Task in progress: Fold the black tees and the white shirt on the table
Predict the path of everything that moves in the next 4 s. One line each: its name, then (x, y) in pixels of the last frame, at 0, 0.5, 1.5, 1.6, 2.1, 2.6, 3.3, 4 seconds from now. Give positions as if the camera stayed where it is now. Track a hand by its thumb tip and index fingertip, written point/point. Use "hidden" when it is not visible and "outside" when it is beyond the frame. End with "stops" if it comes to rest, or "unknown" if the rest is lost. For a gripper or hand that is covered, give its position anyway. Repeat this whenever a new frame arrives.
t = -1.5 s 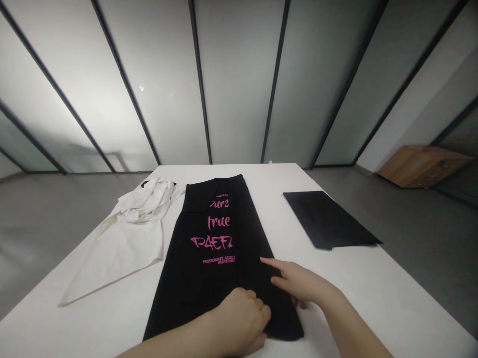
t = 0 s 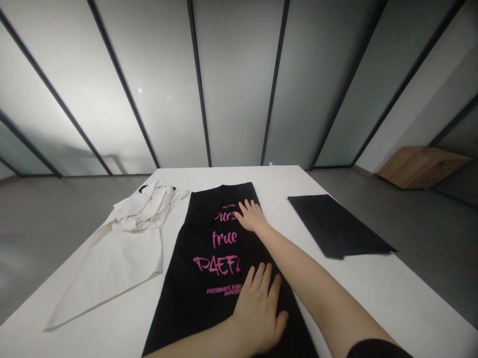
left hand: (289, 316)/(281, 276) (291, 322)/(282, 277) (292, 320)/(283, 277) (288, 319)/(283, 277) (289, 338)/(282, 289) (200, 235)/(196, 228) (184, 224)/(186, 218) (183, 226)/(189, 220)
right hand: (235, 212)/(240, 202) (238, 196)/(240, 191) (240, 199)/(239, 197) (238, 204)/(237, 200) (221, 225)/(220, 214) (221, 284)/(217, 259) outside outside

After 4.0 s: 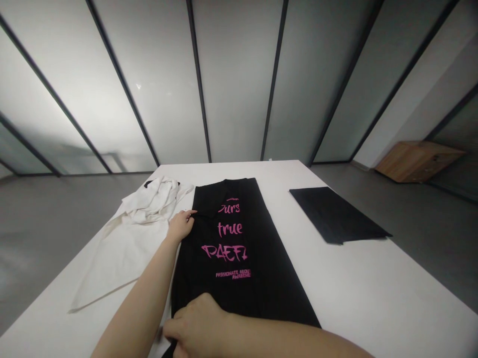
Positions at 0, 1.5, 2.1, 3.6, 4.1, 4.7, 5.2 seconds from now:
black T-shirt with pink lettering: (230, 250) (249, 249) (248, 249) (249, 248) (249, 248) (249, 246) (248, 235)
left hand: (191, 218)/(196, 212) (235, 205)/(231, 199) (241, 204)/(239, 201) (262, 300)/(254, 265) (237, 256)/(231, 240) (221, 216)/(216, 208) (223, 203)/(222, 200)
right hand: outside/(175, 341) (257, 331)/(239, 315) (271, 351)/(245, 332) (259, 266)/(251, 258) (264, 250)/(266, 234) (264, 214)/(263, 208) (262, 201)/(258, 199)

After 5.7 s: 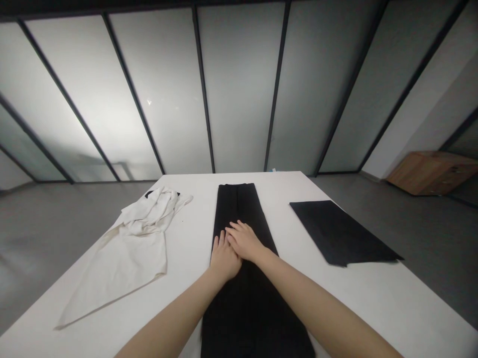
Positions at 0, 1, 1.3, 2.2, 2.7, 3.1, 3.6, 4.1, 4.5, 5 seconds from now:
left hand: (239, 251)/(235, 235) (244, 340)/(243, 307) (234, 352)/(248, 323) (230, 345)/(236, 347) (231, 349)/(233, 357) (232, 353)/(233, 357) (236, 331)/(244, 293) (247, 333)/(251, 310) (254, 349)/(250, 331) outside/(246, 332)
right hand: (230, 235)/(226, 228) (244, 259)/(239, 249) (243, 301)/(239, 288) (247, 318)/(238, 287) (256, 336)/(238, 318) (260, 339)/(248, 326) (252, 344)/(248, 325) (254, 293)/(251, 293) (253, 300)/(242, 294) (250, 304)/(239, 291)

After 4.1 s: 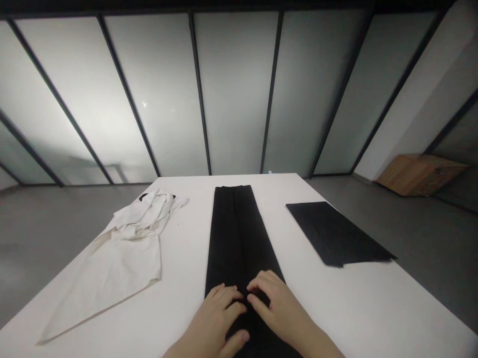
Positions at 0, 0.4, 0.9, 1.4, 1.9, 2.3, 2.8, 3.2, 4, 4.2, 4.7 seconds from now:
black T-shirt with pink lettering: (240, 253) (240, 253) (240, 253) (240, 253) (240, 253) (240, 253) (240, 253) (240, 253) (241, 256) (242, 261) (242, 267)
left hand: (245, 340)/(249, 315) (253, 356)/(249, 337) outside/(244, 338) (233, 316)/(233, 318) (218, 287)/(216, 268) (217, 291)/(213, 279) (210, 280)/(210, 277) (209, 281)/(208, 269) (221, 323)/(218, 285) (220, 346)/(219, 290) (217, 285)/(220, 278)
right hand: (252, 297)/(249, 296) (251, 304)/(240, 298) (248, 308)/(237, 295) (245, 304)/(238, 296) (273, 277)/(269, 259) (272, 284)/(268, 266) (272, 275)/(271, 259) (270, 275)/(268, 260) (272, 300)/(264, 271) (276, 316)/(265, 279) (274, 274)/(269, 259)

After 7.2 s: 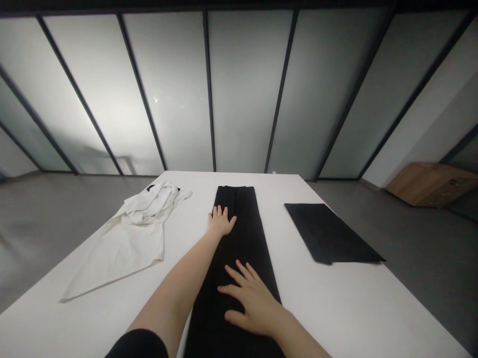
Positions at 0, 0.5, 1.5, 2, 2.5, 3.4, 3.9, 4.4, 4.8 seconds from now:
black T-shirt with pink lettering: (237, 255) (237, 255) (237, 255) (238, 260) (238, 277) (237, 272) stops
left hand: (235, 216)/(225, 208) (236, 222)/(232, 215) (207, 289)/(206, 271) (200, 314)/(205, 283) unknown
right hand: (227, 322)/(217, 290) (232, 303)/(223, 290) (261, 276)/(259, 257) (266, 291)/(257, 265) (265, 282)/(265, 291) (227, 309)/(218, 281) stops

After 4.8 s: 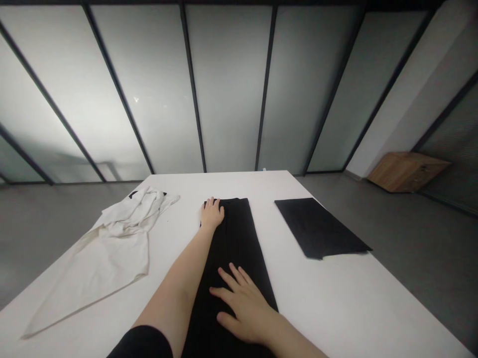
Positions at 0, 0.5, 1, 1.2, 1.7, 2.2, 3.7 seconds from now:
left hand: (222, 208)/(220, 201) (227, 228)/(223, 219) (215, 239)/(216, 232) (209, 232)/(210, 224) (206, 211)/(211, 210) (201, 216)/(204, 213) (200, 211)/(205, 211)
right hand: (218, 322)/(209, 292) (218, 319)/(209, 290) (242, 270)/(241, 250) (243, 256)/(241, 248) (248, 209)/(246, 207) (248, 215)/(244, 216) (243, 213)/(240, 223)

